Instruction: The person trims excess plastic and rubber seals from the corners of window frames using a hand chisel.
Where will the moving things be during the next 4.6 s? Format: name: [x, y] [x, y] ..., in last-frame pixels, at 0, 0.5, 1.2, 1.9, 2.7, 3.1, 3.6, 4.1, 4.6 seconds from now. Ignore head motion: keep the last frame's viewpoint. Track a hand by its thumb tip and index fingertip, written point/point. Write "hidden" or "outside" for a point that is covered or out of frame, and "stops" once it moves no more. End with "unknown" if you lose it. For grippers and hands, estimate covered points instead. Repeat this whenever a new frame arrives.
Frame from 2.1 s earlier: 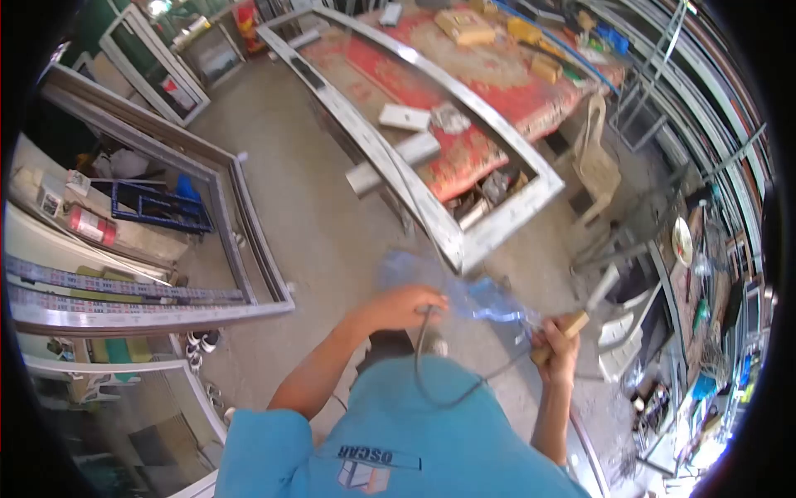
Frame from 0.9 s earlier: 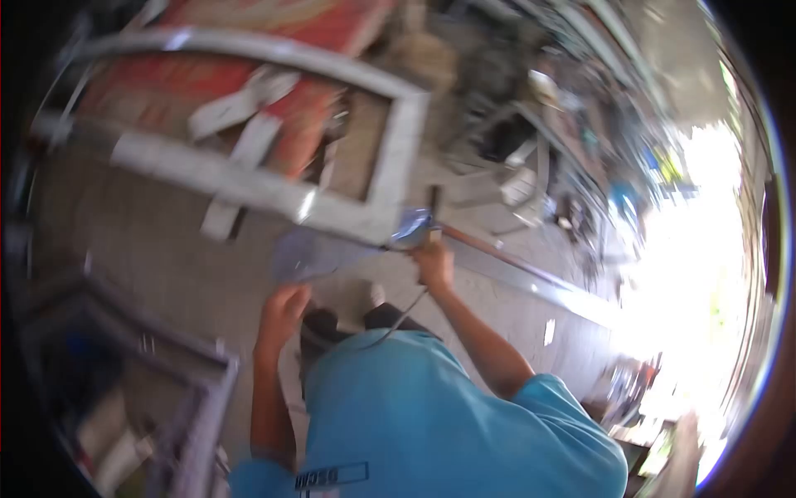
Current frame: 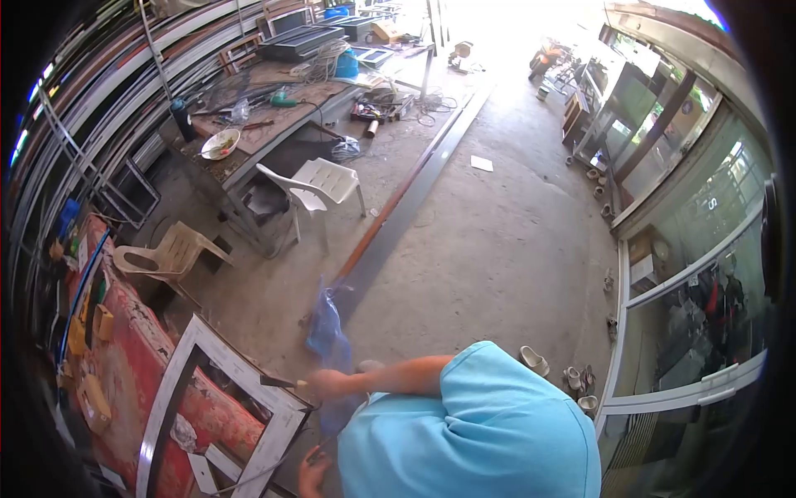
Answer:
wooden-handled chisel: [296, 383] [290, 397] [315, 404] [299, 385] [288, 391] [287, 389] [291, 390] stops
long grey rubber seal strip: [280, 467] [295, 483] [302, 476] [319, 483] [326, 465] [333, 465] [328, 465] [326, 465] [319, 465]
left hand: [325, 457]/[321, 447] [314, 437]/[313, 432] [316, 427]/[323, 425] [333, 426]/[336, 419] [358, 449]/[360, 443] [356, 452]/[358, 444] [354, 449]/[355, 442] [354, 445]/[360, 438] [353, 440]/[357, 434]
right hand: [319, 401]/[311, 388] [311, 421]/[303, 405] [331, 423]/[325, 414] [318, 400]/[320, 394] [308, 399]/[311, 391] [308, 395]/[310, 390] [310, 398]/[312, 394] stops

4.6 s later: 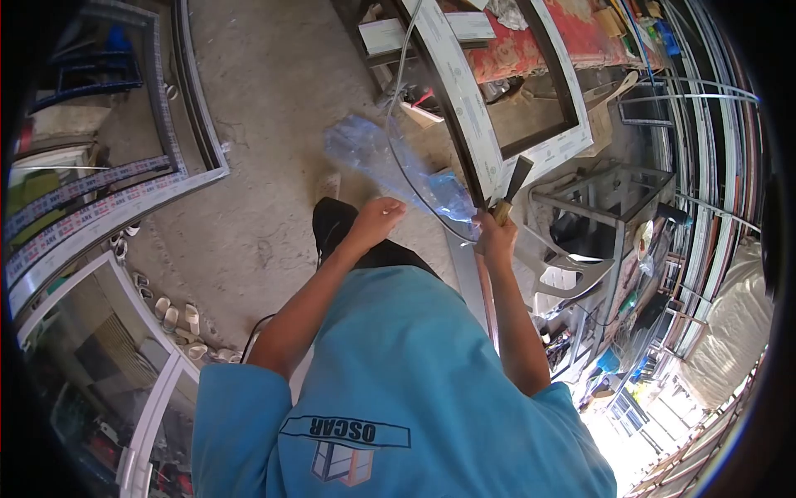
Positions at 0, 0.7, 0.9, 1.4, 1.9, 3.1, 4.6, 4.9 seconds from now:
wooden-handled chisel: [505, 204] [508, 210] [521, 235] [492, 250] [490, 241] [416, 62] [461, 154] hidden
long grey rubber seal strip: [388, 131] [385, 133] [382, 127] [386, 218] [231, 139] [328, 49] [403, 30] [457, 2]
left hand: [404, 209]/[403, 215] [469, 225]/[467, 219] [493, 226]/[492, 225] [361, 228]/[357, 219] [260, 215]/[262, 210] [381, 240]/[370, 224] [424, 358]/[470, 287] [447, 282]/[491, 226]
right hand: [483, 213]/[480, 217] [486, 219]/[485, 216] [501, 239]/[505, 231] [492, 271]/[502, 242] [489, 265]/[497, 235] [417, 74]/[425, 46] [460, 165]/[464, 132] [434, 95]/[438, 68]

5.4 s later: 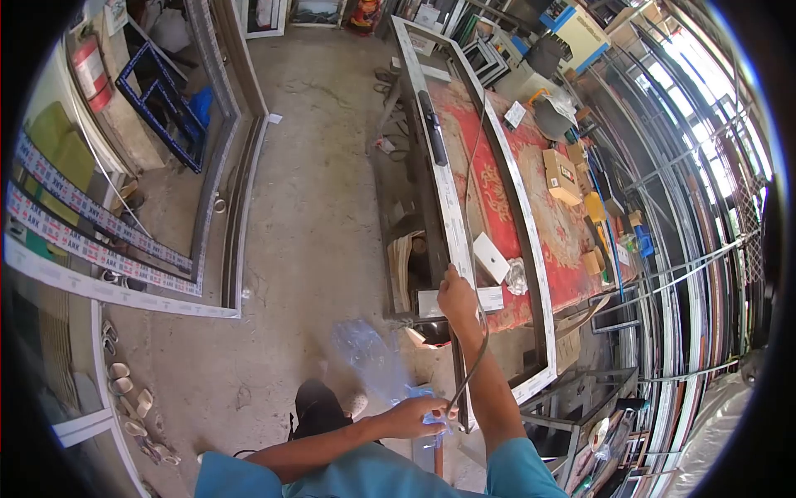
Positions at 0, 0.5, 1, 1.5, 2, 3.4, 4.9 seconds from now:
wooden-handled chisel: hidden hidden [443, 255] [452, 278] [487, 399] [498, 464] [483, 449]
long grey rubber seal strip: [473, 255] [469, 254] [468, 256] [474, 269] [486, 317] [518, 381] [512, 373]
left hand: [443, 428]/[453, 414] [460, 413]/[469, 403] [437, 454]/[432, 448] [441, 441]/[447, 436] [476, 460]/[476, 459] [459, 434]/[455, 435] [465, 437]/[465, 438]
right hand: [444, 283]/[452, 266] [442, 273]/[449, 257] [441, 258]/[448, 243] [448, 283]/[457, 270] [484, 412]/[486, 397] [494, 478]/[500, 460] [488, 459]/[488, 447]

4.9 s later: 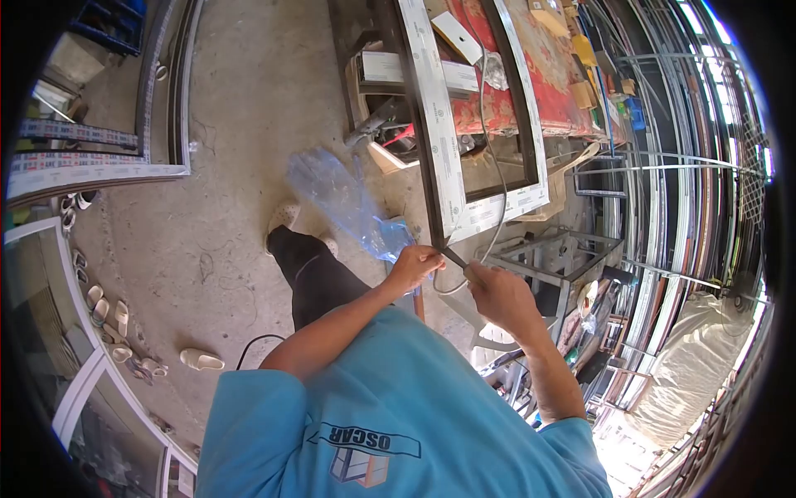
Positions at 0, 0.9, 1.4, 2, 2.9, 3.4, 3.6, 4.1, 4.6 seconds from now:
wooden-handled chisel: [469, 269] [468, 274] [453, 276] [446, 284] [454, 283] [468, 275] [465, 272] [471, 276] [465, 269]
long grey rubber seal strip: [499, 168] [472, 171] [469, 174] [472, 179] stops
left hand: [443, 258]/[443, 262] [428, 266]/[428, 271] [445, 253]/[437, 248] [448, 267]/[436, 246] [452, 256]/[443, 243] [458, 254]/[436, 246] [457, 255]/[435, 246] [449, 253]/[443, 237] [449, 252]/[441, 239]
right hand: [477, 286]/[475, 267] [473, 286]/[473, 270] [455, 285]/[458, 262] [443, 303]/[452, 272] [450, 295]/[459, 266] [470, 294]/[468, 261] stops

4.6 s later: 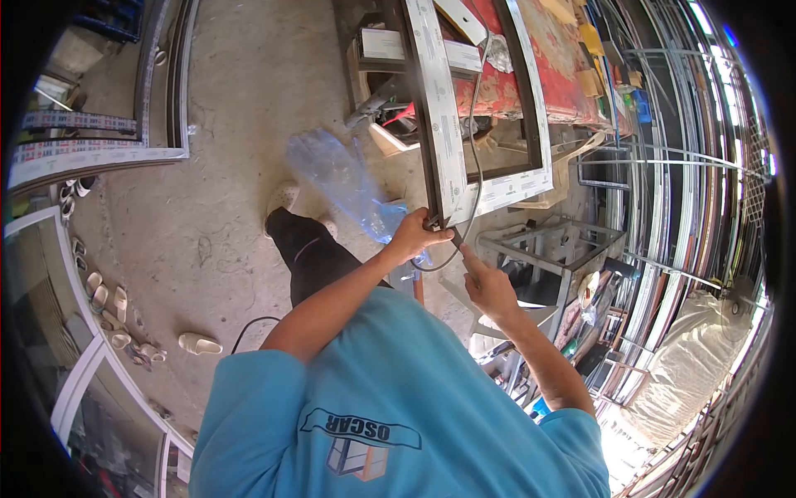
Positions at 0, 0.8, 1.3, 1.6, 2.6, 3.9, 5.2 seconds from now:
wooden-handled chisel: [465, 253] [511, 274] [447, 267] [445, 276] [445, 277] [421, 262] [446, 314]
long grey rubber seal strip: [478, 162] [531, 146] [522, 43] hidden hidden hidden [423, 229]
left hand: [449, 235]/[441, 221] [548, 256]/[541, 275] [543, 141]/[528, 133] [502, 166]/[485, 164] [499, 159]/[478, 164] [514, 182]/[489, 168] [425, 229]/[415, 225]
right hand: [469, 278]/[466, 245] [496, 281]/[499, 277] [436, 278]/[444, 270] [428, 293]/[447, 281] [436, 299]/[437, 282] [408, 277]/[417, 266] [442, 328]/[442, 315]

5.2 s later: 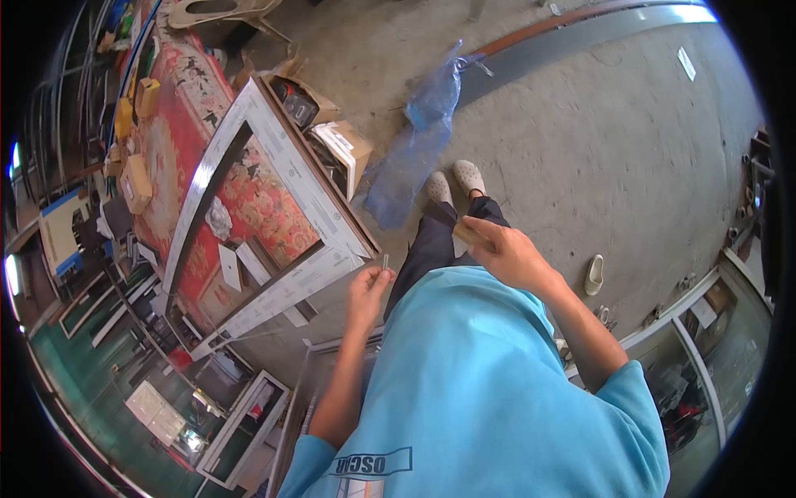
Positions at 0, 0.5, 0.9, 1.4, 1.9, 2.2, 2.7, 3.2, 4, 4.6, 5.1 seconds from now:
wooden-handled chisel: [463, 230] [438, 213] [492, 126] [658, 86] [385, 202] [404, 213] [440, 199] [459, 190] [449, 200] [437, 222] [441, 220]
long grey rubber seal strip: [386, 261] [337, 316] [410, 266] [452, 238] [326, 242] [358, 266] [391, 240] [387, 291] [403, 272] [397, 282] [392, 295]
left hand: [383, 270]/[386, 270] [422, 270]/[431, 271] [404, 291]/[396, 276] [343, 354]/[354, 344] [369, 283]/[363, 254] [393, 288]/[398, 284] [384, 283]/[388, 284] [372, 268]/[378, 269] stops
right hand: [475, 252]/[470, 221] [449, 256]/[447, 241] [475, 176]/[481, 158] [662, 78]/[655, 69] [390, 265]/[397, 247] [406, 268]/[411, 246] [449, 246]/[460, 233] [462, 237]/[471, 225] [459, 245]/[468, 234] [455, 264]/[466, 249] [459, 263]/[469, 247]

